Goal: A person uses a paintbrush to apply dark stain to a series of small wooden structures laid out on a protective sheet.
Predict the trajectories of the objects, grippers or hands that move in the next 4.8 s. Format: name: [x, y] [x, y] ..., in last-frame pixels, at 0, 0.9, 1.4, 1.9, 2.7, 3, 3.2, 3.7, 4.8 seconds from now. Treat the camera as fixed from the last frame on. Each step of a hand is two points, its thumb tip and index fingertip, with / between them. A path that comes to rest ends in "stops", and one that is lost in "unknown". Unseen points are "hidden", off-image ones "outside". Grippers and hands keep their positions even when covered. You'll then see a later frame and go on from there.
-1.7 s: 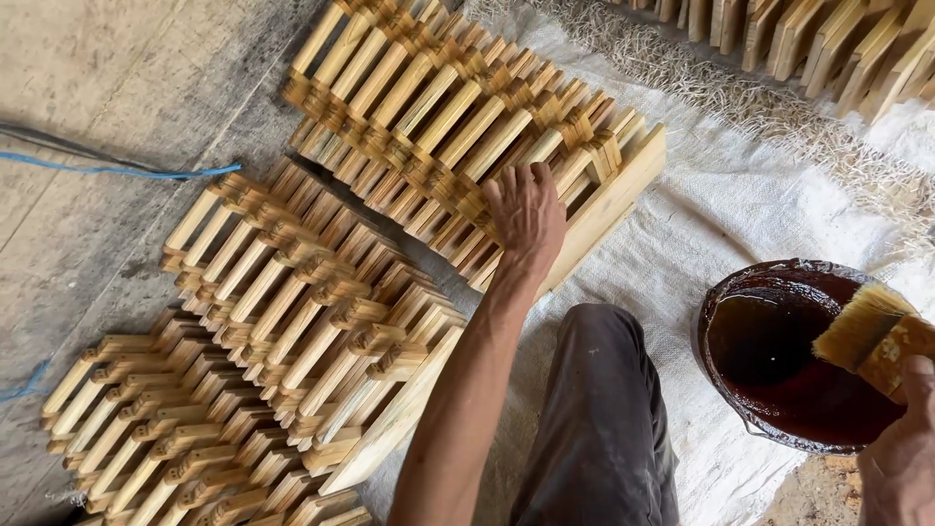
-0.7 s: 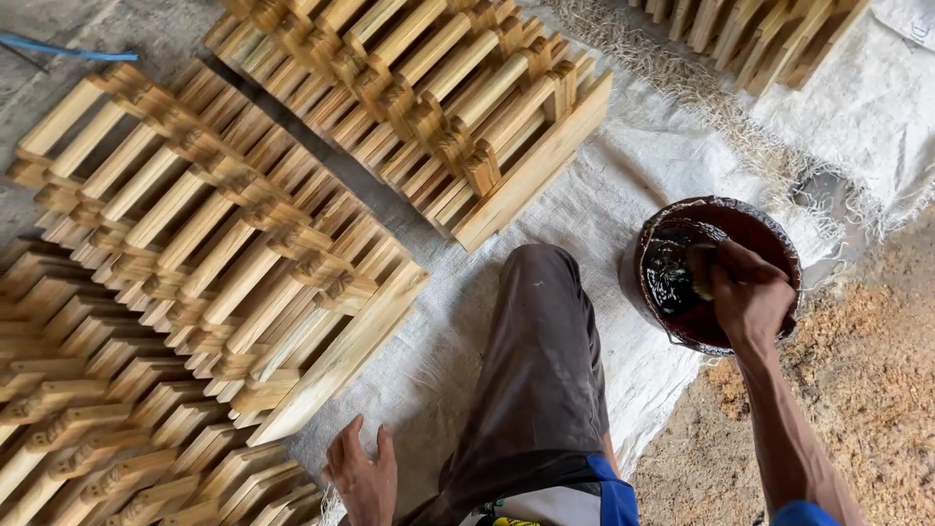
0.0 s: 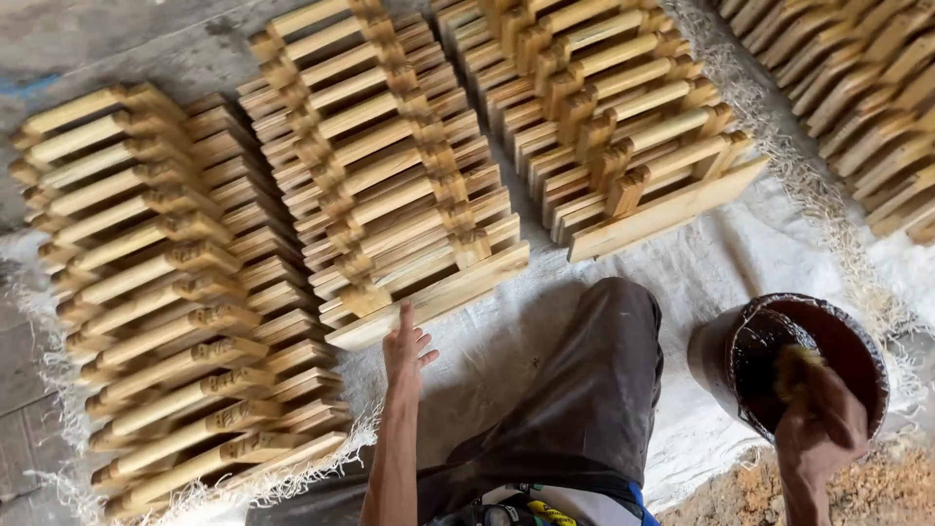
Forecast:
paintbrush with red-orange handle: [811, 389] [505, 300] [496, 288] [489, 289] [379, 325] [449, 275] [376, 296] [360, 313] [410, 336]
left hand: [408, 304]/[412, 326] [407, 302]/[392, 335] [402, 292]/[380, 328] [404, 298]/[383, 325] [408, 303]/[393, 333] [408, 296]/[385, 334] [415, 300]/[390, 332] [411, 300]/[384, 338] [414, 365]/[400, 357]
right hand: [819, 378]/[797, 356] [489, 310]/[469, 297] [487, 297]/[469, 282] [481, 301]/[459, 286] [405, 302]/[395, 284] [408, 292]/[396, 282] [367, 293]/[349, 282] [342, 320]/[322, 315] [432, 391]/[389, 322]

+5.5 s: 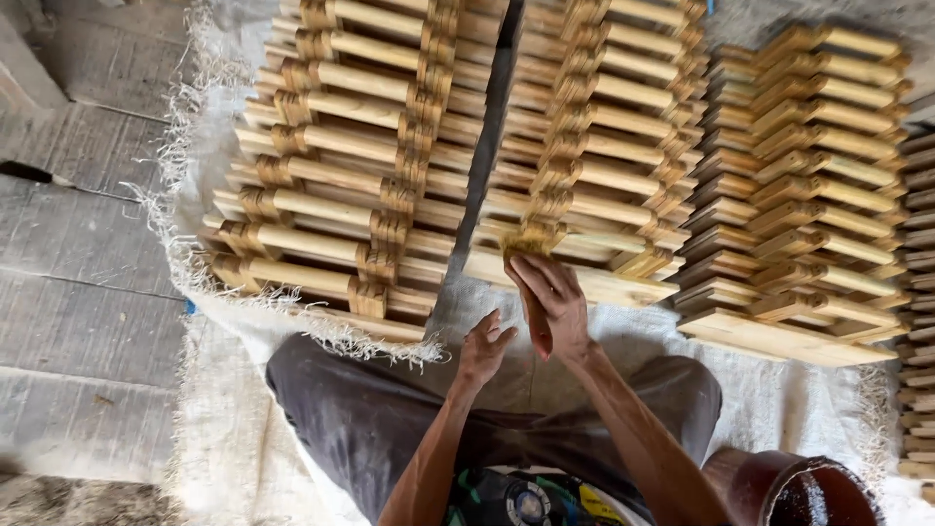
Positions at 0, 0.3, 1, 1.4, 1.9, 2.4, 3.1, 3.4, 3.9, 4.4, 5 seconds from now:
paintbrush with red-orange handle: [530, 289] [519, 288] [520, 279] [523, 282] [518, 289] [491, 275] [554, 269] [483, 259] [643, 281] [719, 297] [739, 305]
white woven sheet with frayed edges: [523, 365] [523, 365] [482, 352] [470, 345] [498, 349] stops
left hand: [518, 327]/[497, 311] [498, 344]/[478, 334] [286, 314]/[281, 321] [160, 400]/[131, 410] [87, 498]/outside [452, 346]/[444, 327] [439, 357]/[434, 343] [479, 366]/[474, 351] [477, 367]/[475, 353] [482, 351]/[479, 338] [469, 340]/[467, 329]
right hand: [504, 298]/[510, 262] [498, 299]/[497, 269] [510, 273]/[500, 260] [515, 272]/[504, 260] [503, 294]/[501, 267] [476, 282]/[470, 261] [544, 265]/[529, 261] [497, 254]/[464, 260] [625, 279]/[610, 273] [705, 303]/[696, 294] [724, 299]/[709, 293]

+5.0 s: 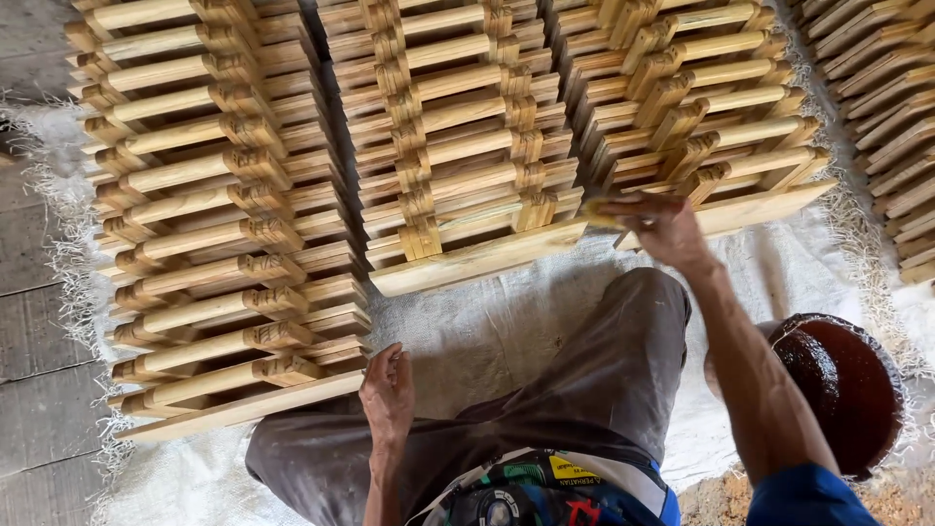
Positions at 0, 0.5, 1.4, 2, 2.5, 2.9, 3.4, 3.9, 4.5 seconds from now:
paintbrush with red-orange handle: [625, 210] [562, 260] [429, 283] [469, 228] [449, 213] [383, 203] [366, 217] [362, 219] [368, 230]
small wooden rack with dowel: [476, 241] [476, 241] [476, 241] [476, 241] [489, 234] [469, 261] [471, 270] [468, 275] [474, 271]
left hand: [404, 356]/[402, 345] [437, 359]/[434, 348] [431, 358]/[427, 346] [472, 290]/[437, 295] [475, 240]/[460, 268] [469, 262]/[442, 293] [477, 272]/[446, 297] [469, 283]/[438, 302] [471, 282]/[440, 301]
right hand: [610, 211]/[594, 212] [546, 285]/[529, 244] [446, 321]/[406, 275] [451, 235]/[460, 201] [434, 222]/[419, 206] [384, 207]/[375, 189] [395, 245]/[387, 214] [386, 240]/[381, 212] [375, 235]/[350, 202]

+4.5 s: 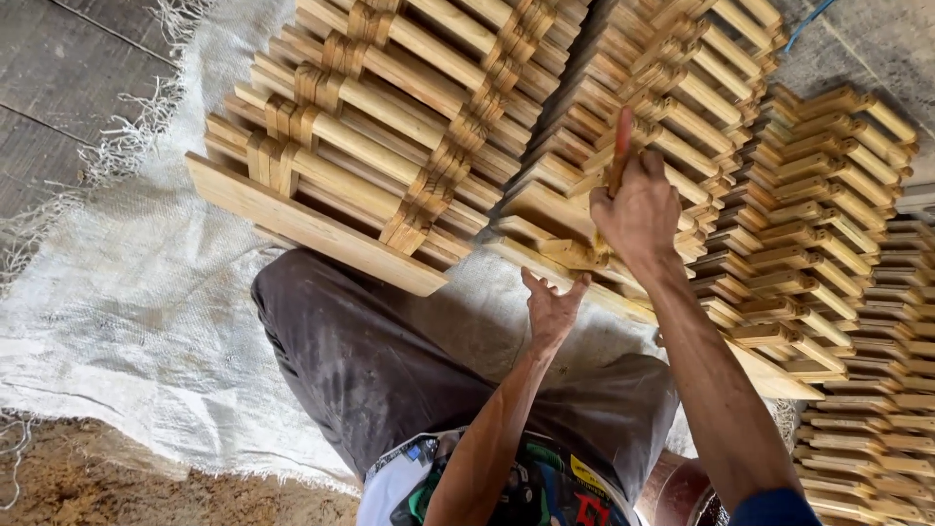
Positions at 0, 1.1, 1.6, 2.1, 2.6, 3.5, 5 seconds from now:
paintbrush with red-orange handle: [614, 178] [650, 230] [662, 283] [671, 279] [672, 278] [684, 298] [682, 308]
small wooden rack with dowel: [592, 270] [592, 272] [589, 277] [591, 279] [587, 291] [563, 296] [564, 298]
left hand: [591, 278]/[526, 270] [587, 282]/[523, 271] [581, 286]/[521, 270] [577, 289]/[524, 270] [573, 297]/[529, 272] [554, 328]/[570, 316] [531, 324]/[513, 295]
right hand: [616, 187]/[624, 146] [623, 239]/[626, 226] [640, 296]/[624, 284] [660, 290]/[637, 275] [654, 298]/[642, 294] [668, 308]/[667, 306] [671, 326]/[657, 316]

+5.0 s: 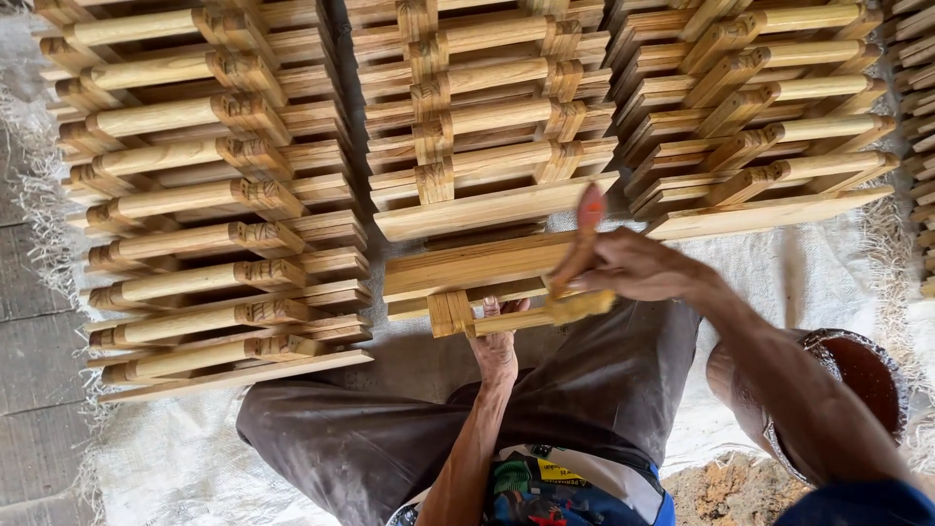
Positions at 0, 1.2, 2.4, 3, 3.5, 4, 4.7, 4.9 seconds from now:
paintbrush with red-orange handle: [577, 260] [583, 248] outside [801, 393] [838, 424] [870, 355] [445, 296] [431, 280]
small wooden rack with dowel: [500, 283] [491, 281] [492, 267] [491, 254] [490, 251] [493, 265] [511, 271] [512, 273]
left hand: [496, 316]/[462, 300] [511, 302]/[500, 291] [486, 290]/[468, 277] [486, 267]/[481, 277] [481, 271]/[453, 272] [485, 292]/[447, 274] [496, 314]/[492, 306] [497, 314]/[501, 311]
right hand: [572, 290]/[557, 282] [593, 249]/[571, 268] [906, 380]/[910, 370] [792, 380]/[789, 386] [842, 416]/[843, 407] [909, 386]/[897, 359] [434, 303]/[415, 298] [425, 305]/[407, 299]

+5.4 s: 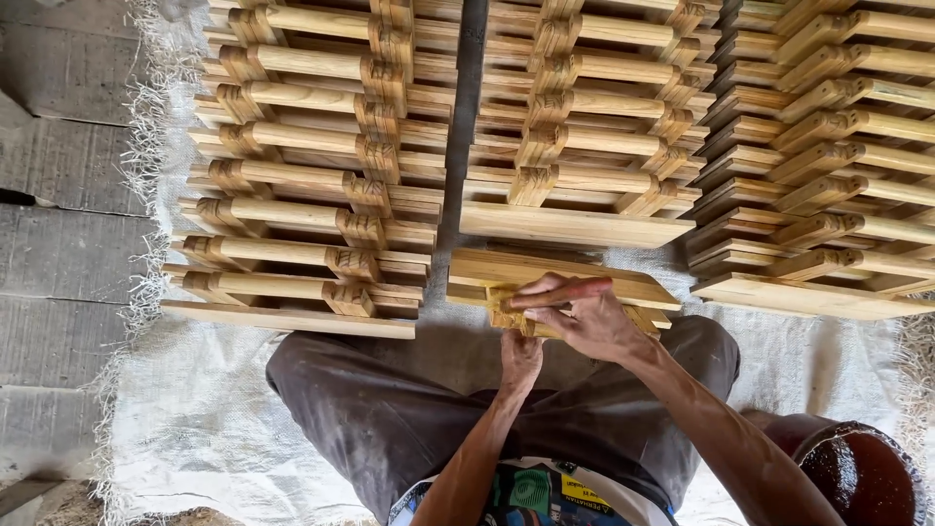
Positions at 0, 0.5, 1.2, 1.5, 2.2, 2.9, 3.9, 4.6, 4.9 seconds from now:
paintbrush with red-orange handle: [548, 297] [604, 310] [494, 295] [464, 290] [525, 286] [548, 290] [664, 309] [630, 298] [588, 295]
left hand: [533, 336]/[537, 346] [543, 335]/[540, 328] [552, 322]/[536, 311] [547, 332]/[545, 314] [551, 327]/[538, 314] [529, 329]/[517, 307] [538, 334]/[528, 319] [538, 335]/[525, 320] [531, 340]/[516, 323]
right hand: [530, 313]/[518, 307] [565, 323]/[559, 314] [494, 299]/[472, 282] [479, 316]/[451, 292] [524, 286]/[516, 290] [551, 292]/[535, 291] [664, 304]/[636, 290] [640, 313]/[597, 287] [611, 309]/[562, 282]

